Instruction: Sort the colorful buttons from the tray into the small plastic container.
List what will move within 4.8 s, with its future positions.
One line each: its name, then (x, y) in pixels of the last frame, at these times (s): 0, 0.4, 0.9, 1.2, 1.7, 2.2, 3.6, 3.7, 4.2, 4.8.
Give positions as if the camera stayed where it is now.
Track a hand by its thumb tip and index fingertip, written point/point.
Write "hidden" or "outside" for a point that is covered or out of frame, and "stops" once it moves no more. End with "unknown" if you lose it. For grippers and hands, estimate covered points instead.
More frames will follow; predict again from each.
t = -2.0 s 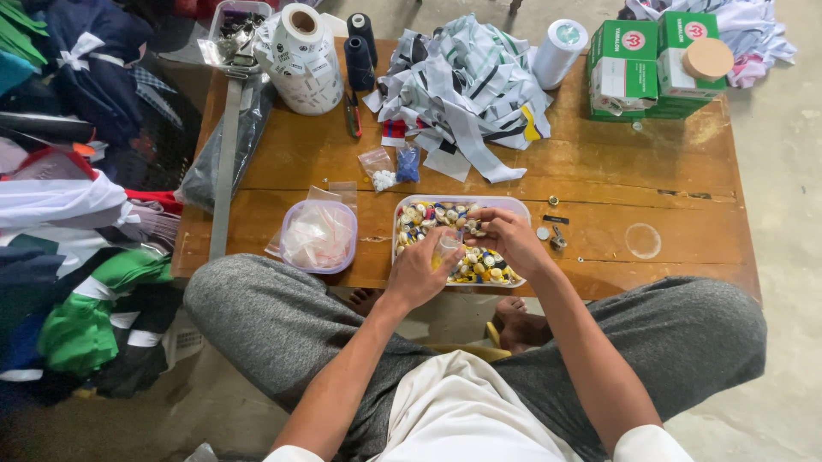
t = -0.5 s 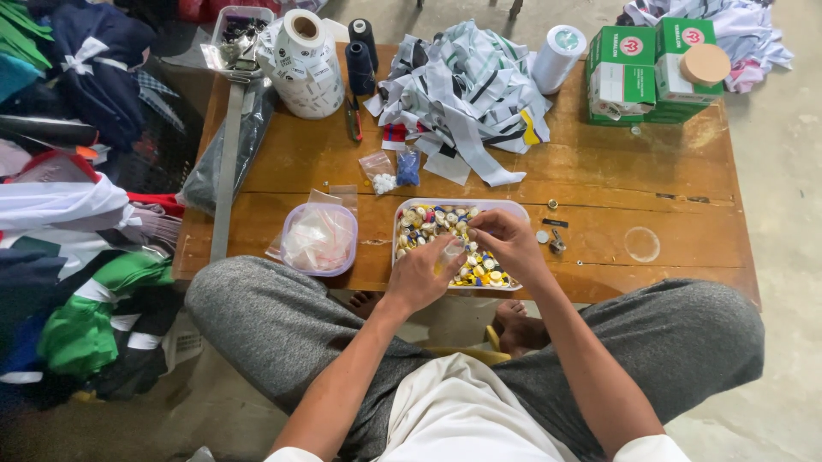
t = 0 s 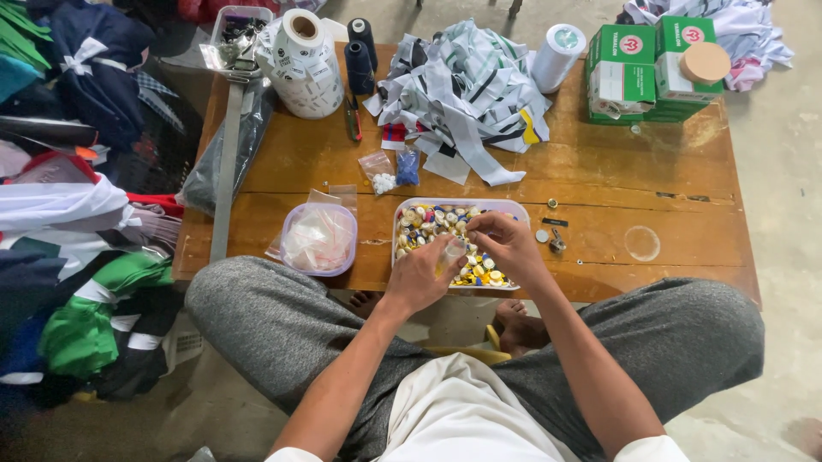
small clear zip bag with yellow buttons: (452, 254) (451, 253) (451, 252) (446, 255) (453, 252) (446, 239) (436, 242) stops
left hand: (464, 262)/(456, 244) (466, 260)/(455, 242) (467, 265)/(455, 240) (469, 268)/(458, 239) (469, 272)/(458, 248) (461, 260)/(451, 242) (462, 247)/(443, 225) stops
right hand: (469, 236)/(468, 226) (473, 231)/(472, 220) (465, 240)/(460, 232) (461, 255)/(452, 243) (466, 244)/(458, 233) (478, 229)/(472, 202) (478, 239)/(469, 226) (480, 239)/(471, 225) (484, 241)/(470, 220) (474, 234)/(468, 219)

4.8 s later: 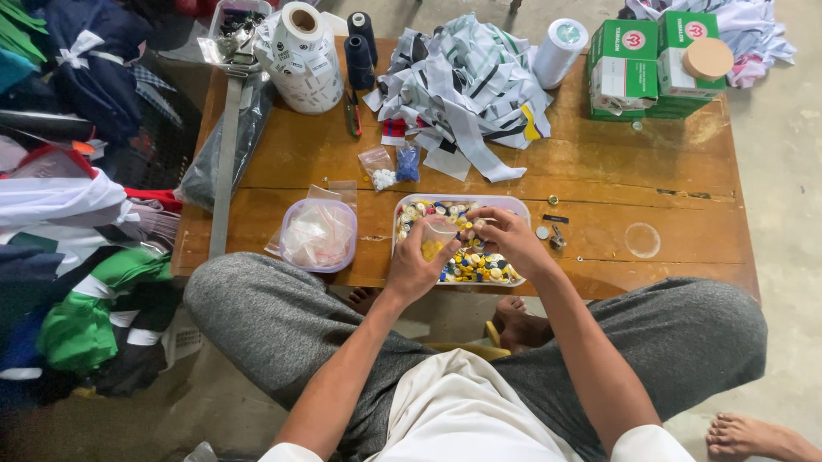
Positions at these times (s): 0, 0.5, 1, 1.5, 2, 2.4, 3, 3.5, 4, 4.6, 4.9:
small clear zip bag with yellow buttons: (437, 239) (436, 237) (438, 239) (437, 242) (451, 251) (453, 250) (451, 251) (450, 252) (445, 245) (444, 230) (454, 241)
left hand: (464, 242)/(446, 220) (465, 242)/(445, 219) (464, 244)/(448, 222) (466, 245)/(451, 231) (472, 262)/(457, 241) (470, 262)/(456, 243) (466, 262)/(454, 243) (470, 260)/(458, 243) (467, 255)/(458, 227) (455, 249)/(443, 233) (468, 260)/(456, 238)
right hand: (474, 228)/(468, 213) (470, 241)/(467, 210) (471, 236)/(468, 227) (475, 240)/(471, 231) (464, 239)/(463, 229) (461, 241)/(459, 230) (463, 245)/(458, 233) (465, 235)/(461, 225) (474, 243)/(474, 224) (469, 251)/(464, 241) (475, 242)/(468, 229)

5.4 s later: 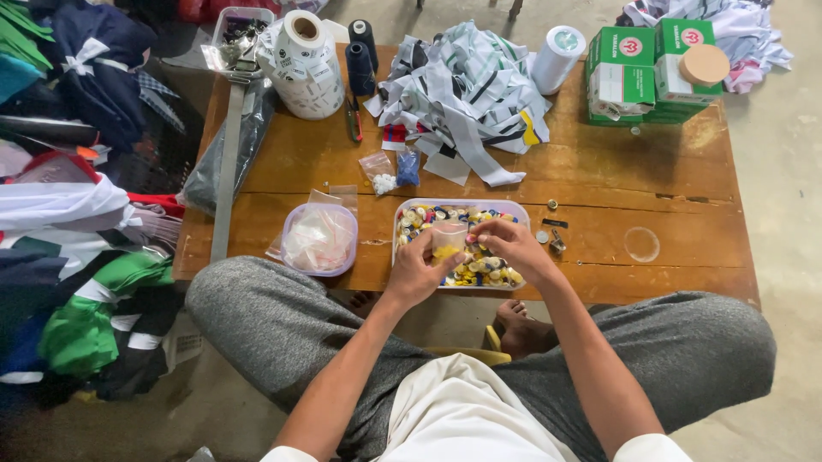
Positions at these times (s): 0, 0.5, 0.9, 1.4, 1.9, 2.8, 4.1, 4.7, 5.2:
left hand: (462, 259)/(450, 238) (459, 249)/(441, 230) (456, 248)/(440, 229) (460, 248)/(446, 227) (465, 254)/(450, 231) (469, 260)/(462, 243) (471, 274)/(463, 256) (474, 268)/(462, 245) (474, 262)/(455, 232)
right hand: (477, 236)/(470, 228) (486, 236)/(478, 219) (481, 238)/(475, 219) (473, 243)/(469, 223) (471, 245)/(464, 236) (467, 238)/(464, 229) (471, 247)/(463, 239) (474, 244)/(466, 237) (460, 249)/(451, 243)

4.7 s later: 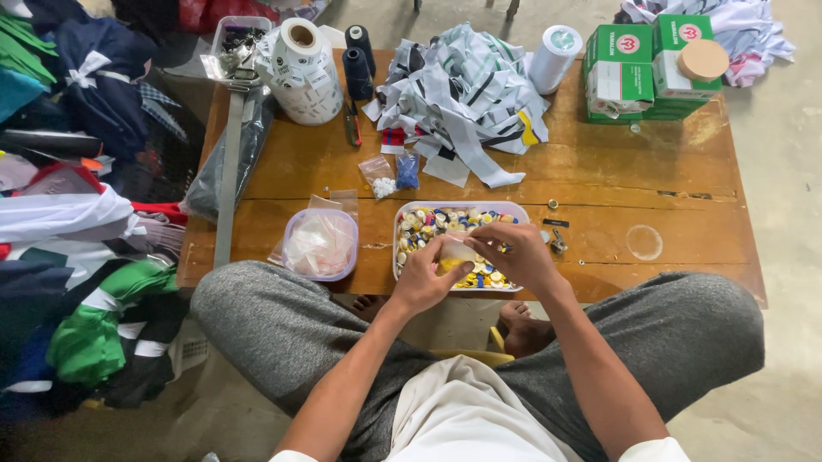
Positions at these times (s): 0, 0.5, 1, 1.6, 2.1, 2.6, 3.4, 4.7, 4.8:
small clear zip bag with yellow buttons: (456, 254) (445, 255) (440, 248) (438, 248) (440, 249) (440, 250) (442, 253) (451, 258) (450, 257)
left hand: (475, 270)/(463, 247) (475, 264)/(455, 234) (468, 254)/(445, 231) (462, 252)/(446, 227) (462, 252)/(447, 228) (462, 254)/(449, 229) (467, 258)/(451, 233) (472, 266)/(460, 243) (472, 268)/(459, 243)
right hand: (475, 245)/(466, 239) (460, 250)/(452, 245) (458, 267)/(460, 247) (480, 230)/(473, 222) (482, 238)/(476, 218) (487, 244)/(476, 219) (480, 245)/(469, 233) (474, 238)/(472, 224) (474, 239)/(473, 226)

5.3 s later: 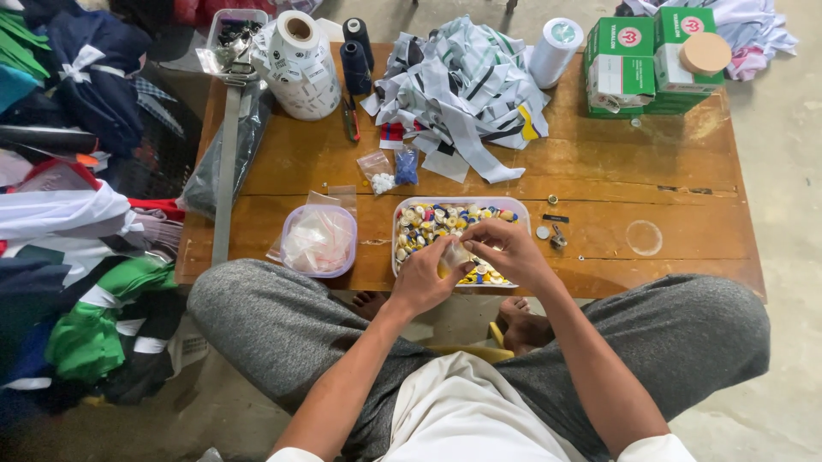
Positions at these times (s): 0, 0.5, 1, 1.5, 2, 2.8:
right hand: (465, 245)/(461, 237) (471, 261)/(464, 231) (474, 241)/(463, 232) (472, 236)/(468, 227) (492, 212)/(478, 211) (480, 235)/(467, 228)

